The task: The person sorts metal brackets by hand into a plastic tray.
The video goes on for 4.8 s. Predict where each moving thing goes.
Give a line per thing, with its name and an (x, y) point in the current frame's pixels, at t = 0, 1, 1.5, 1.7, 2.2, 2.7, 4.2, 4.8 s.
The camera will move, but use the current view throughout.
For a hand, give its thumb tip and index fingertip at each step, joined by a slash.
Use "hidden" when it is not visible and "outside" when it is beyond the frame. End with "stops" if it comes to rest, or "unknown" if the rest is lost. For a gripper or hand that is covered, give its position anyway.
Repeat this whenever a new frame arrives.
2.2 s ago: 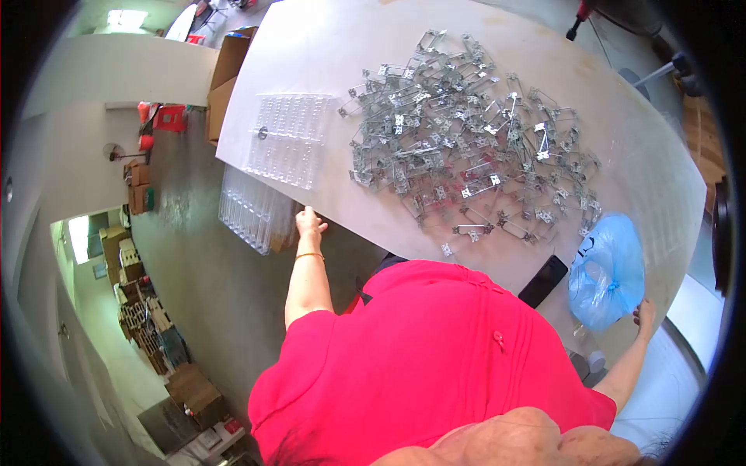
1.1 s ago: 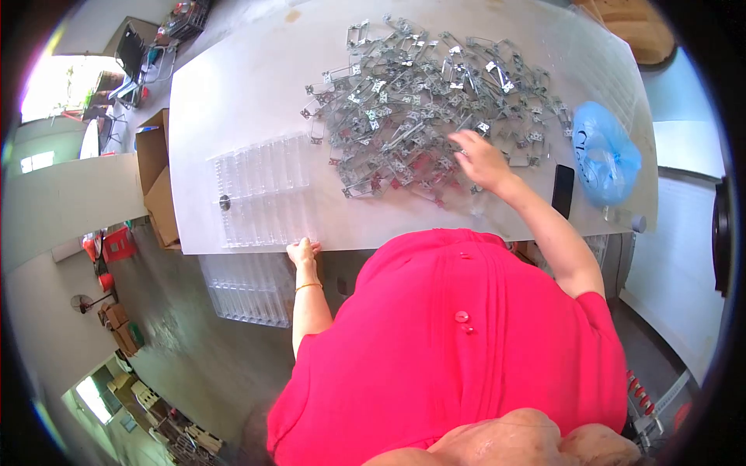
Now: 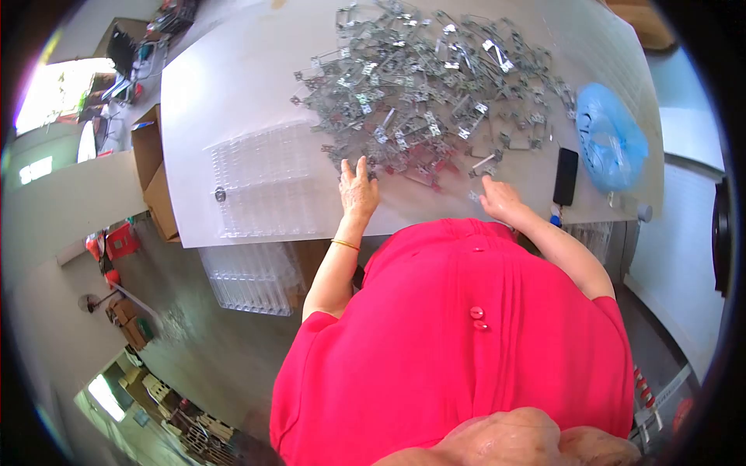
left hand: (376, 181)/(362, 157) (374, 185)/(369, 167) (411, 166)/(408, 138) (410, 175)/(411, 157) (410, 195)/(407, 177) (406, 206)/(398, 191) (309, 215)/(303, 207) (340, 157)/(334, 152)
right hand: (483, 198)/(487, 188) (522, 156)/(522, 147) (444, 163)/(430, 142) (457, 157)/(447, 139) (555, 106)/(566, 97) (551, 130)/(558, 126) (422, 197)/(429, 193) (424, 184)/(429, 180)

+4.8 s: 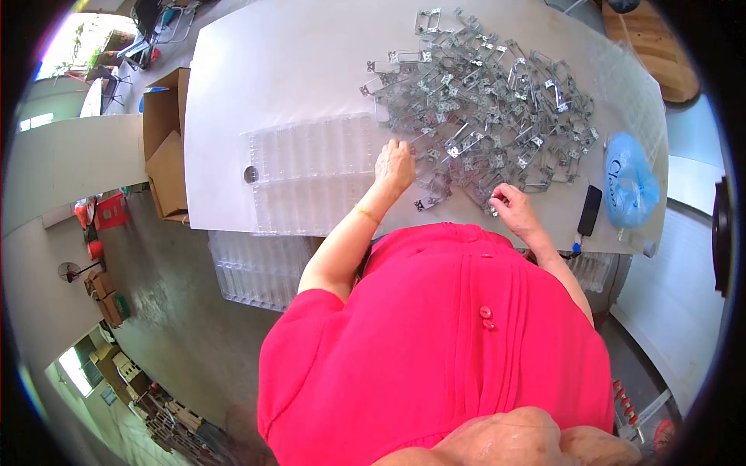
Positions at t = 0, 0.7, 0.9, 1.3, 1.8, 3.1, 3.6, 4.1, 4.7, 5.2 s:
clear plastic tray: (315, 175) (313, 183) (317, 179) (309, 166) (317, 164) (309, 154) stops
metal bracket: hidden hidden hidden hidden hidden (436, 128) (454, 178) (429, 204) (439, 190) (445, 186)
left hand: (412, 159)/(405, 153) (279, 220)/(262, 239) (291, 220)/(285, 234) (295, 206)/(281, 225) (291, 211)/(279, 226) (430, 147)/(428, 147) (446, 162)/(448, 166) (431, 177)/(440, 195) (434, 176)/(435, 193) (448, 196)/(447, 200)
right hand: (495, 201)/(499, 198) (470, 170)/(475, 164) (387, 149)/(389, 142) (360, 129)/(357, 122) (380, 106)/(382, 101) (533, 205)/(535, 205) (525, 161)/(523, 159) (471, 173)/(470, 169) (473, 185)/(474, 184) (467, 186)/(469, 186)

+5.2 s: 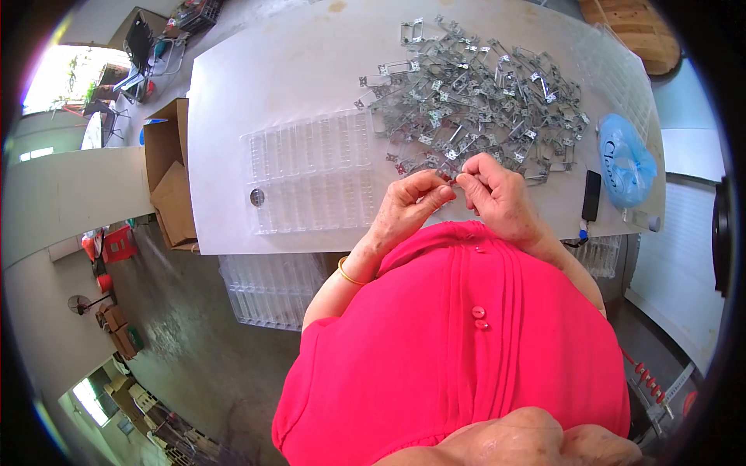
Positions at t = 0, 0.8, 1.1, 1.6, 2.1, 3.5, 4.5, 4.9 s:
metal bracket: (445, 183) (473, 195) (439, 202) (447, 192) (452, 191) (452, 200) (462, 194) (477, 200)
left hand: (450, 191)/(449, 196) (466, 202)/(462, 213) (445, 175)/(450, 196) (444, 180)/(447, 198) (449, 187)/(455, 200) (449, 173)/(454, 191) (458, 199)/(457, 209) (467, 201)/(467, 213)
right hand: (466, 179)/(468, 179) (478, 160)/(477, 171) (503, 151)/(499, 161) (482, 187)/(479, 188) (488, 193)/(485, 195) (504, 170)/(496, 179) (478, 191)/(476, 198) (495, 186)/(498, 184)

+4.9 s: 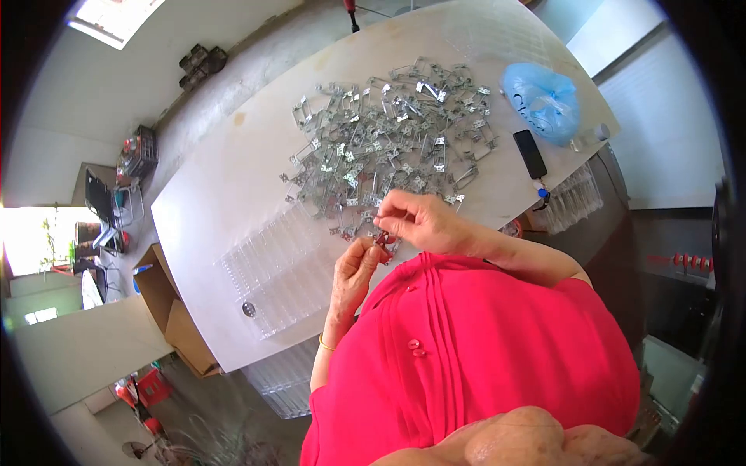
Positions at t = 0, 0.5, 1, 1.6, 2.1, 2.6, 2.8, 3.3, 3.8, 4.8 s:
metal bracket: (381, 242) (358, 257) (407, 245) (474, 219) (474, 235) (396, 252) (367, 254) (343, 257) (367, 240) (356, 259)
left hand: (375, 248)/(382, 256) (356, 272)/(351, 229) (404, 256)/(392, 223) (463, 207)/(466, 196) (460, 209)/(481, 200) (381, 249)/(397, 231) (357, 255)/(367, 237) (334, 260)/(345, 244) (367, 255)/(366, 237) (341, 257)/(361, 242)
right hand: (386, 224)/(390, 220) (400, 219)/(402, 219) (428, 235)/(424, 236) (485, 221)/(478, 225) (515, 203)/(513, 208) (419, 239)/(423, 242) (384, 246)/(390, 250) (352, 253)/(357, 255) (365, 234)/(372, 234) (372, 240)/(382, 242)

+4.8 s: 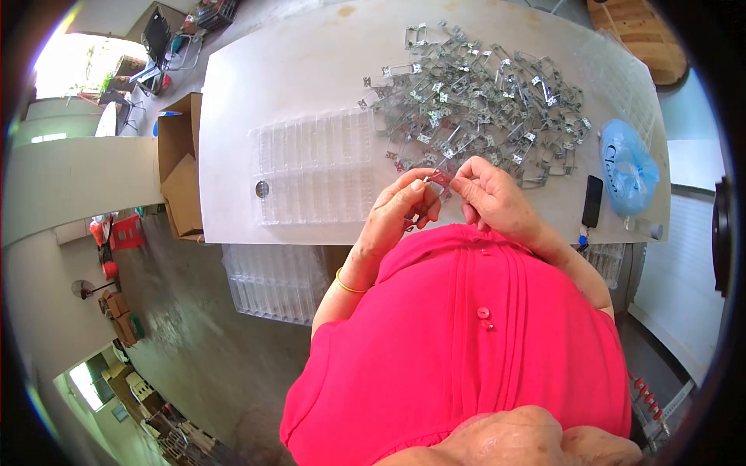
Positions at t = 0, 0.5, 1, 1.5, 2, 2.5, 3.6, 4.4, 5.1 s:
metal bracket: (429, 190) (425, 191) (426, 190) (430, 195) (436, 200) (439, 195) (431, 200) (435, 200) (423, 206)
left hand: (416, 179)/(441, 177) (413, 190)/(430, 186) (415, 191)/(430, 184) (423, 200)/(432, 192) (427, 204)/(436, 196) (430, 198)/(441, 192) (423, 193)/(442, 198) (422, 207)/(428, 194) (413, 214)/(410, 208)
right hand: (457, 181)/(462, 189) (446, 186)/(445, 184) (446, 183)/(442, 182) (451, 174)/(434, 181) (453, 192)/(435, 180) (453, 195)/(442, 181) (452, 213)/(446, 177) (473, 213)/(456, 200) (449, 191)/(440, 184)

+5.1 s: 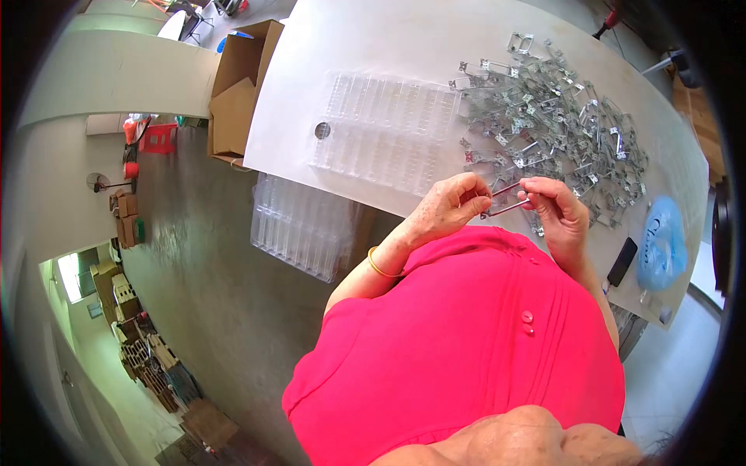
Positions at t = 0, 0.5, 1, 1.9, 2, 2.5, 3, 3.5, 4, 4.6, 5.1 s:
metal bracket: (505, 200) (355, 164) (316, 142) (320, 141) (320, 141) (317, 136) hidden hidden hidden hidden hidden
left hand: (491, 205)/(488, 197) (361, 157)/(360, 158) (315, 150)/(313, 155) (320, 148)/(316, 152) (319, 149)/(316, 151) (319, 142)/(318, 141) (557, 214)/(558, 211) (610, 237)/(606, 239) (602, 245)/(595, 244) (597, 234)/(590, 234) (610, 226)/(608, 224)
right hand: (535, 196)/(531, 186) (510, 180)/(506, 171) (498, 186)/(495, 177) (480, 191)/(477, 185) (479, 191)/(477, 186) (493, 196)/(494, 185) (566, 224)/(584, 194) (703, 267)/(699, 263) (679, 257)/(673, 258) (679, 234)/(681, 229) (711, 237)/(709, 238)

